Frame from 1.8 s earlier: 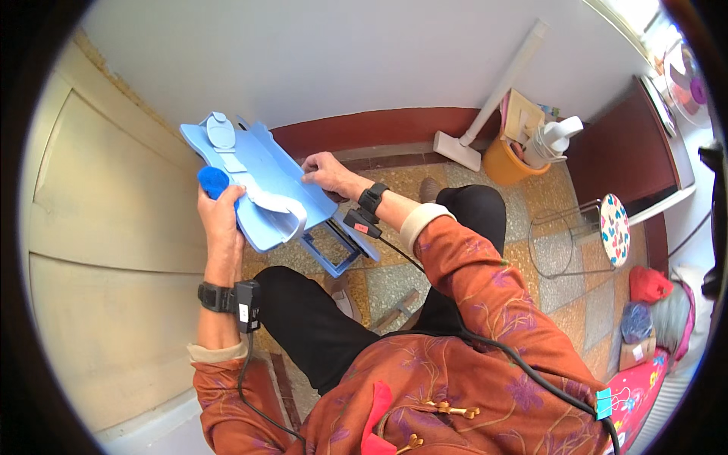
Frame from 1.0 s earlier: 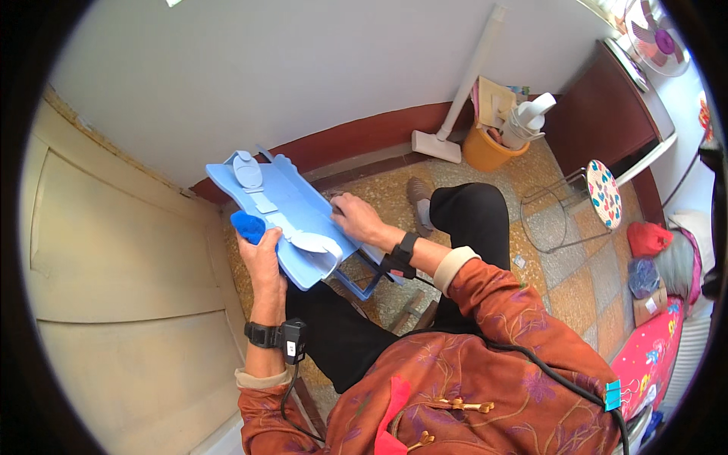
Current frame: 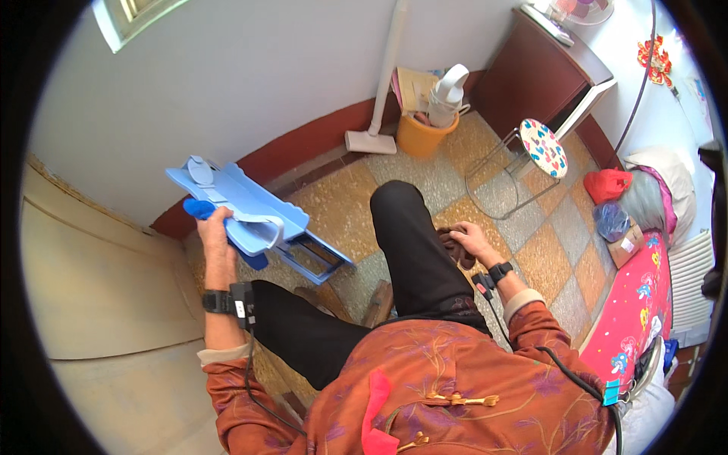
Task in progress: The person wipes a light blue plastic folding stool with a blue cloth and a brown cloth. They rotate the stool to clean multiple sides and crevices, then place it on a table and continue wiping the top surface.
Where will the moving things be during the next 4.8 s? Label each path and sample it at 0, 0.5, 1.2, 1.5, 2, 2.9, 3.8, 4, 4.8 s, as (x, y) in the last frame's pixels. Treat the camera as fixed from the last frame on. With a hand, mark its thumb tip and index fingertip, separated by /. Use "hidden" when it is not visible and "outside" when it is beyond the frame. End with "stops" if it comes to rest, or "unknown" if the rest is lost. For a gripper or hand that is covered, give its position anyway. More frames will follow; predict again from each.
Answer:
light blue plastic folding stand: (248, 214) (257, 221) (253, 226) (246, 222) (250, 278) (266, 289) (250, 226) (250, 224) (251, 230)
blue cloth: (199, 209) (189, 215) (185, 239) (188, 238) (188, 339) (228, 364) (224, 280) (230, 276) (235, 256)
brown cloth: (455, 246) (464, 187) (380, 290) hidden hidden hidden hidden (387, 238) (272, 205)
left hand: (228, 210)/(216, 194) (216, 219)/(211, 213) (210, 234)/(200, 233) (214, 237)/(200, 235) (202, 350)/(225, 332) (263, 337)/(264, 361) (249, 255)/(238, 270) (256, 250)/(248, 261) (268, 239)/(260, 244)
right hand: (451, 234)/(451, 227) (466, 181)/(468, 169) (394, 301)/(388, 299) (408, 309)/(396, 309) (421, 324)/(426, 319) (432, 322)/(425, 329) (416, 295)/(419, 294) (371, 228)/(377, 229) (275, 216)/(280, 210)

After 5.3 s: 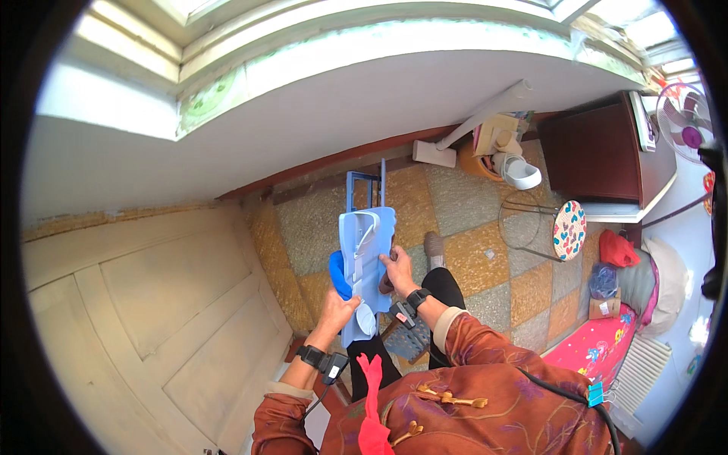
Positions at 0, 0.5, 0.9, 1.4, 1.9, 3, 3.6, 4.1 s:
light blue plastic folding stand: (366, 256) (414, 245) (457, 248) (497, 256) (545, 263) (600, 307) (610, 333) (644, 323)
blue cloth: (339, 274) (388, 257) (448, 246) (504, 249) (559, 252) (628, 268) (608, 313) (638, 311)
brown cloth: (388, 276) (405, 285) (429, 289) (458, 289) (499, 295) (560, 330) (589, 354) (626, 345)
left hand: (360, 298)/(353, 283) (388, 289)/(384, 265) (438, 284)/(443, 255) (488, 279)/(493, 260) (548, 273)/(554, 261) (628, 289)/(619, 277) (606, 330)/(602, 321) (638, 325)/(640, 314)
right hand: (379, 255)/(387, 257) (410, 257)/(413, 257) (441, 258)/(441, 259) (473, 264)/(471, 267) (514, 273)/(511, 273) (573, 317)/(572, 316) (599, 345)/(598, 343) (635, 337)/(634, 336)

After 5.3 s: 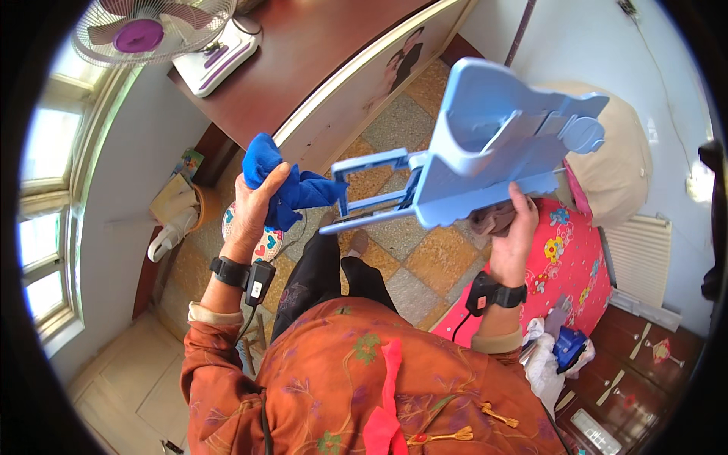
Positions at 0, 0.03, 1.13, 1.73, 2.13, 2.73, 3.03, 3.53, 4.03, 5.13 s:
light blue plastic folding stand: (483, 154) (489, 147) (508, 39) outside outside outside outside outside outside outside
blue cloth: (282, 182) (282, 179) (362, 57) (373, 55) (355, 4) outside outside outside outside outside
brown cloth: (493, 218) (497, 213) (525, 90) (538, 18) outside outside outside outside outside hidden
left hand: (287, 168)/(284, 159) (287, 167)/(284, 160) (385, 69)/(373, 70) (406, 69)/(392, 68) (390, 11)/(375, 12) outside outside outside outside outside
right hand: (512, 186)/(512, 179) (517, 177)/(516, 170) (542, 70)/(535, 71) outside outside outside outside outside outside unknown

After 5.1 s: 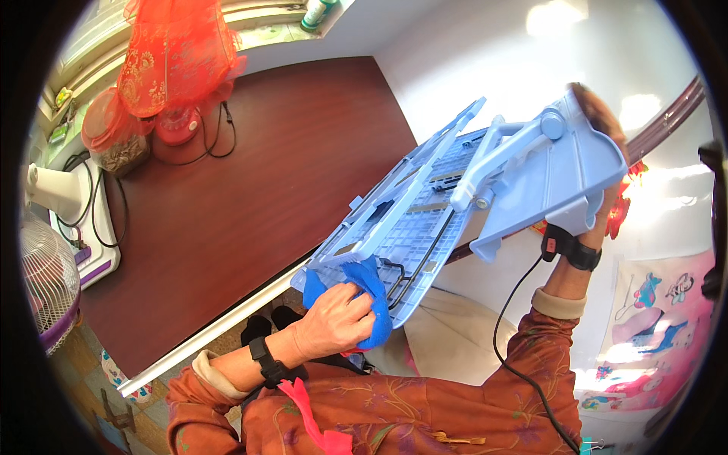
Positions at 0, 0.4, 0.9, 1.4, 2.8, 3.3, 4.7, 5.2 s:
light blue plastic folding stand: (472, 199) (473, 208) (505, 201) (504, 196) (516, 207) (516, 209) (486, 156) (486, 145)
blue cloth: (358, 290) (368, 298) (486, 141) (491, 140) (454, 184) (454, 197) hidden hidden
brown cloth: (585, 102) (580, 125) (577, 120) (583, 123) (592, 146) (590, 150) (544, 166) (541, 144)
left hand: (364, 324)/(364, 319) (360, 329)/(366, 321) (492, 205)/(464, 151) (458, 176)/(463, 149) (496, 165)/(483, 169) (497, 183)/(483, 185) (502, 153)/(482, 149) (513, 136)/(480, 127)
right hand: (616, 125)/(589, 95) (606, 163)/(581, 141) (615, 140)/(579, 128) (586, 154)/(585, 131) (613, 195)/(593, 167) (607, 186)/(588, 173) (563, 145)/(564, 143) (562, 115)/(556, 103)

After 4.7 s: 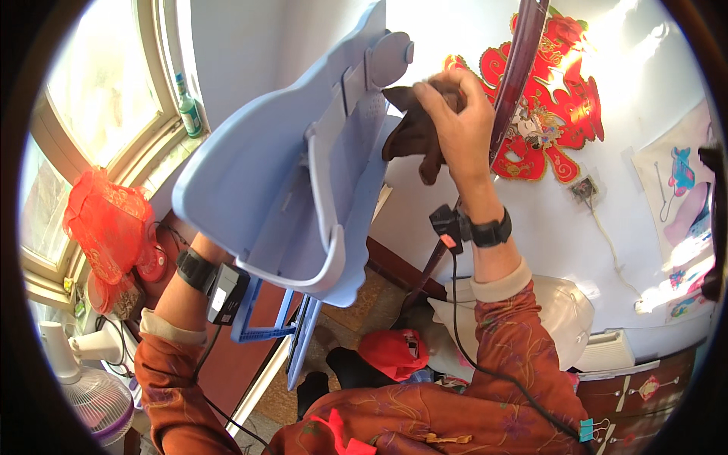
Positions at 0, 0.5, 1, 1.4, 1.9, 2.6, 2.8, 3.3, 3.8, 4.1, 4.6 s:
light blue plastic folding stand: (301, 188) (302, 172) (316, 166) (315, 168) (322, 175) (297, 164) (316, 145) (326, 142) (318, 133) (306, 147) (300, 147)
blue cloth: hidden hidden (169, 179) (151, 175) (139, 212) (132, 184) (155, 137) (171, 117) (156, 106) (162, 162) (149, 201)
brown cloth: (416, 127) (408, 101) (406, 106) (406, 107) (404, 104) (401, 158) (359, 243) (339, 236) (320, 228) (309, 224) (306, 247)
left hand: (298, 179)/(310, 174) (284, 160)/(295, 155) (193, 254)/(190, 182) (213, 229)/(146, 174) (238, 236)/(149, 177) (213, 194)/(158, 135) (224, 173)/(189, 114) (241, 111)/(222, 152) (222, 123)/(179, 116) (230, 125)/(206, 112) (274, 102)/(248, 110)
right hand: (417, 87)/(430, 79) (401, 51)/(396, 41) (405, 51)/(400, 44) (398, 53)/(398, 41) (399, 54)/(397, 43) (352, 166)/(377, 98) (300, 287)/(312, 157) (295, 256)/(315, 254) (273, 254)/(295, 249) (289, 251)/(258, 216) (271, 258)/(268, 227)

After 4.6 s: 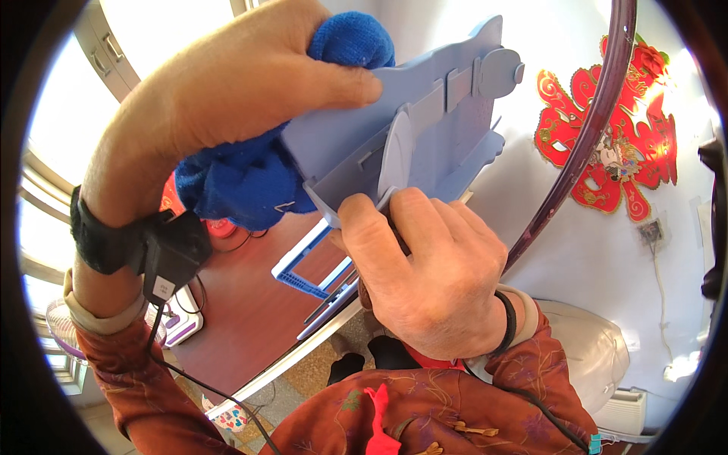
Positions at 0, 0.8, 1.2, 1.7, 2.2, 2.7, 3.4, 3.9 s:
light blue plastic folding stand: (404, 142) (390, 170) (370, 172) (384, 163) (388, 158) (384, 160) (364, 164) (383, 153)
blue cloth: (250, 165) (248, 131) (234, 209) (333, 226) (325, 225) (319, 238) (265, 215) (285, 188)
brown cloth: (392, 233) (484, 98) (462, 92) (460, 93) (457, 94) (456, 95) (447, 89) (476, 76)
left hand: (386, 98)/(355, 99) (335, 76)/(320, 68) (263, 195)/(242, 185) (311, 200)/(298, 162) (310, 205)/(298, 168) (309, 217)/(292, 176) (279, 188)/(255, 147) (289, 161)/(269, 146)
right hand: (357, 237)/(363, 208) (438, 54)/(424, 34) (413, 38)/(402, 28) (416, 34)/(409, 29) (412, 36)/(405, 30) (411, 36)/(408, 32) (402, 35)/(397, 31) (477, 29)/(481, 14)

